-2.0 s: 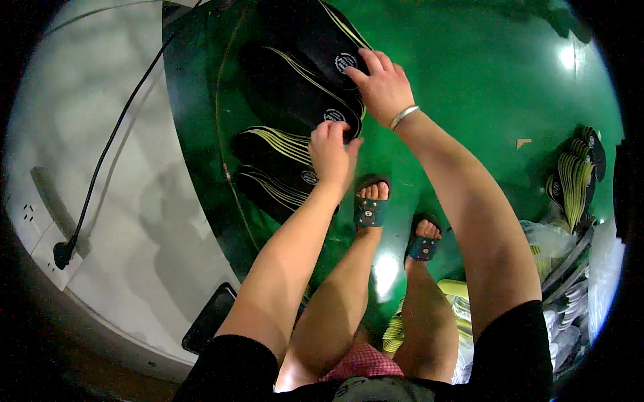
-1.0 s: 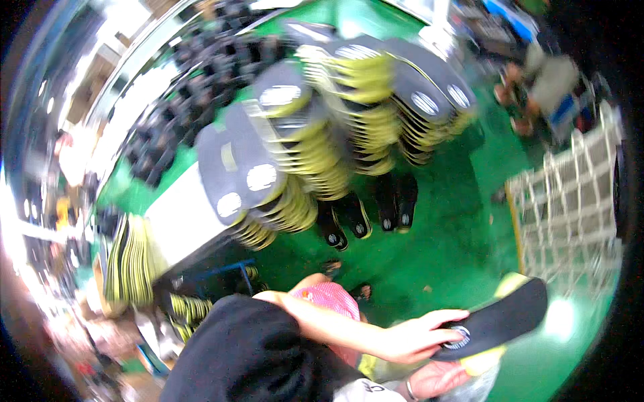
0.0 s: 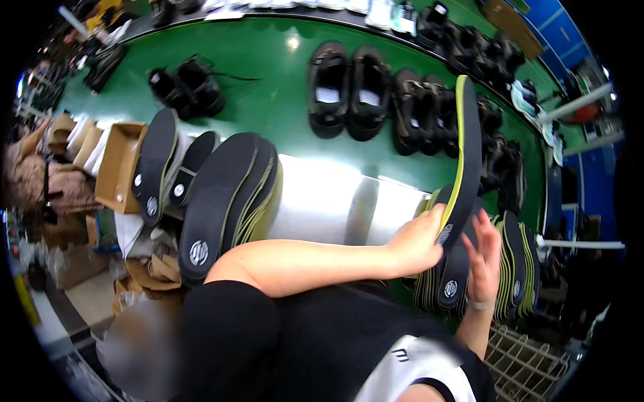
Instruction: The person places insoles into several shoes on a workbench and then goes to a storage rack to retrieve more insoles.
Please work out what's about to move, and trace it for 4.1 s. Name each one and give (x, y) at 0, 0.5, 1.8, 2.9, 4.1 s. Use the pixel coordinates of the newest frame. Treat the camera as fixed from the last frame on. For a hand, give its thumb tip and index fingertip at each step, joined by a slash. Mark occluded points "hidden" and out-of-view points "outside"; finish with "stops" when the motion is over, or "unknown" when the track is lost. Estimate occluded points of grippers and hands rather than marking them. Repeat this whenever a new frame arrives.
black insole with yellow underside: (463, 166) (392, 92) (369, 92) (370, 87) (334, 101)
black and brown shoe: (328, 88) (342, 80) (326, 68) (326, 68) (319, 101)
left hand: (439, 244)/(446, 207) (348, 72)/(343, 47) (363, 75)/(359, 77) (365, 63)/(370, 69) (329, 73)/(327, 73)
right hand: (468, 256)/(482, 228) (416, 138)/(421, 132) (385, 155)/(399, 132) (377, 134)/(399, 105) (344, 120)/(350, 122)

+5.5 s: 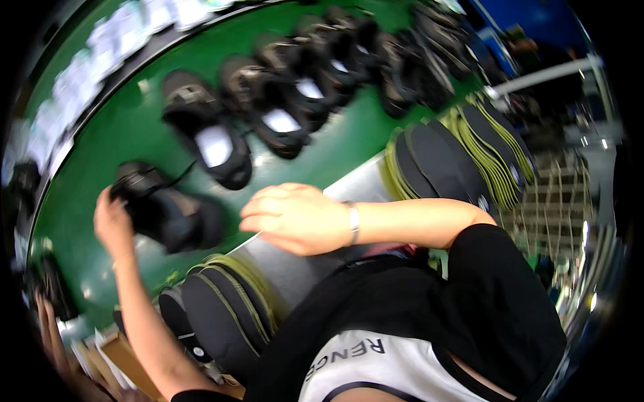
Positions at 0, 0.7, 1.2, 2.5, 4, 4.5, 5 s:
black insole with yellow underside: (451, 166) (440, 176) (256, 212) (195, 195) hidden hidden hidden
black and brown shoe: (166, 208) (122, 228) stops
black and brown shoe: (206, 129) (212, 167) (199, 178) (199, 186) (203, 182) (162, 179) (162, 179)
black and brown shoe: (264, 106) (264, 106) (264, 106) (264, 106) (264, 106) (264, 106) (237, 94)
black and brown shoe: (297, 80) (297, 80) (297, 80) (297, 80) (297, 80) (297, 80) (277, 75)
black and brown shoe: (423, 68) (423, 68) (423, 68) (423, 68) (423, 68) (408, 71) (404, 51)
left hand: (113, 204)/(107, 192) (246, 200)/(233, 191) (191, 147)/(183, 145) (192, 155)/(191, 148) (169, 176)/(168, 160) (225, 135)/(211, 113) (280, 149)/(267, 119)
right hand: (270, 234)/(252, 223) (438, 180)/(444, 177) (258, 181)/(271, 185) (240, 186)/(242, 181) (221, 201)/(213, 202) (428, 77)/(438, 76) (419, 78)/(425, 70)

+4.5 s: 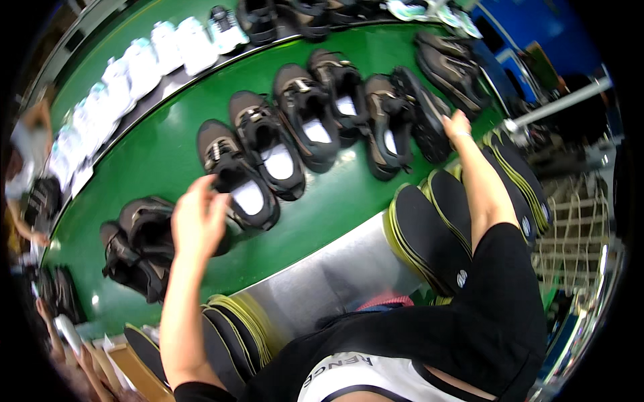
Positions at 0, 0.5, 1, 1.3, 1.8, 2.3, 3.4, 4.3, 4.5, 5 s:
black and brown shoe: (129, 263) (129, 263) (129, 263) (129, 263) (129, 263) (129, 263) (129, 263) (132, 274) (71, 290) (71, 290)
black and brown shoe: (161, 227) (161, 227) (161, 227) (161, 227) (161, 227) (161, 227) (161, 227) (143, 247) (147, 250) (147, 250)
black and brown shoe: (238, 175) (225, 171) (228, 168) (224, 176) (293, 168) (301, 179) (301, 184) (287, 187) stops
black and brown shoe: (268, 144) (267, 146) (267, 142) (260, 149) (326, 142) (304, 150) (304, 150) (304, 150) (304, 150) (315, 151)
black and brown shoe: (306, 116) (306, 116) (306, 116) (306, 116) (361, 113) (333, 123) stops
black and brown shoe: (340, 94) (340, 94) (340, 94) (340, 94) (381, 86) (357, 93) stops
black and brown shoe: (387, 126) (387, 126) (409, 102) (401, 98) stops
black and brown shoe: (423, 113) (417, 93) (446, 82) (430, 90) stops
left hand: (223, 200)/(210, 178) (281, 208)/(269, 177) (281, 206)/(268, 177) (280, 209)/(268, 182) (355, 205)/(342, 175) (296, 170)/(275, 148) (286, 155)/(275, 145) (177, 253)/(162, 240) (233, 166)/(212, 148) (306, 130)/(291, 101)
right hand: (444, 118)/(456, 116) (433, 121)/(441, 110) (428, 105)/(438, 102) (356, 88)/(366, 75) (384, 112)/(396, 98) (314, 170)/(297, 142) (304, 151)/(302, 150) (300, 160)/(294, 150) (336, 123)/(315, 104) (314, 127)/(310, 118)

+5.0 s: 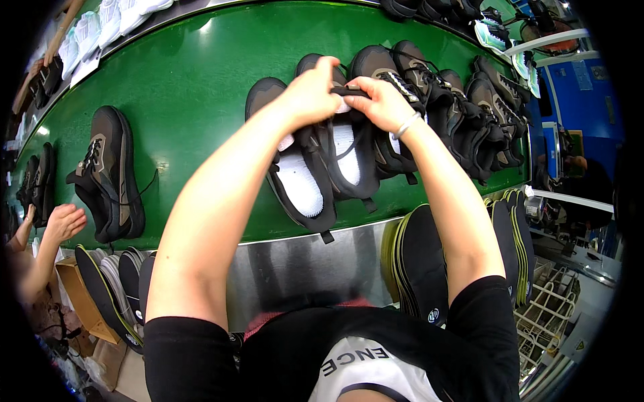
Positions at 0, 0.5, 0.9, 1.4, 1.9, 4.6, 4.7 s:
left hand: (337, 102)/(334, 63) (329, 97)/(323, 72) unknown
right hand: (347, 102)/(347, 91) (339, 95)/(342, 96) (336, 94)/(341, 98) (336, 96)/(337, 95) (339, 97)/(341, 87) outside outside

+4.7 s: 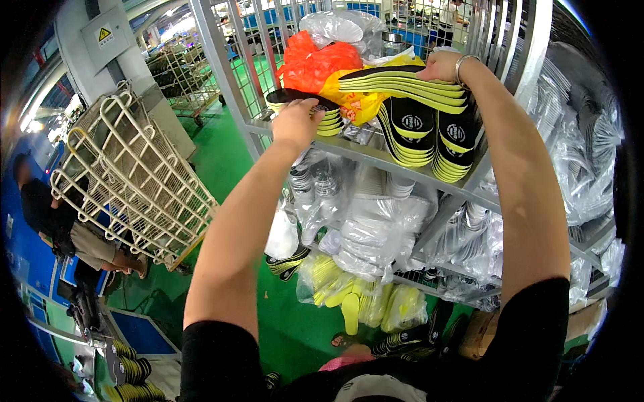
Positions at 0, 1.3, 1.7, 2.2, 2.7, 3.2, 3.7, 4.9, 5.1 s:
right hand: (420, 78)/(434, 74) outside unknown

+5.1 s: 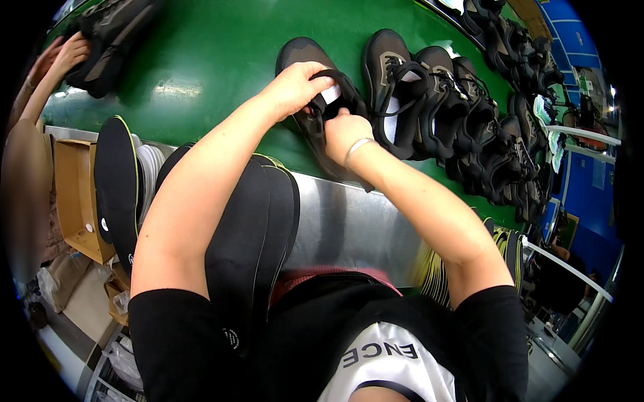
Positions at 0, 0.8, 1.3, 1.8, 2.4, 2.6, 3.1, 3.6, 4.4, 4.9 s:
black insole with yellow underside: (477, 248) (477, 248) (477, 248) (477, 248) (467, 269) (467, 251) (392, 170) (368, 146) (351, 109) (342, 115)
black and brown shoe: (320, 106) (319, 110) (311, 108) (264, 61) (244, 42) stops
black and brown shoe: (393, 93) (393, 93) (393, 93) (393, 93) (393, 93) (344, 89) (329, 102) (334, 100) (332, 104) (330, 105)
left hand: (333, 81)/(335, 82) (326, 81)/(326, 78) (322, 92)/(315, 73) (230, 17)/outside (374, 103)/(394, 107) (391, 31)/(390, 31) (364, 69)/(348, 58) (359, 72)/(342, 61) (358, 71)/(350, 67) (353, 76)/(341, 68)
right hand: (334, 137)/(336, 131) (321, 133)/(322, 122) (283, 118)/(281, 109) (426, 226)/(432, 209) (459, 284)/(472, 282) (484, 255)/(464, 251) (382, 142)/(378, 150) (371, 196)/(396, 161) (357, 130)/(354, 127) (350, 142)/(347, 137)

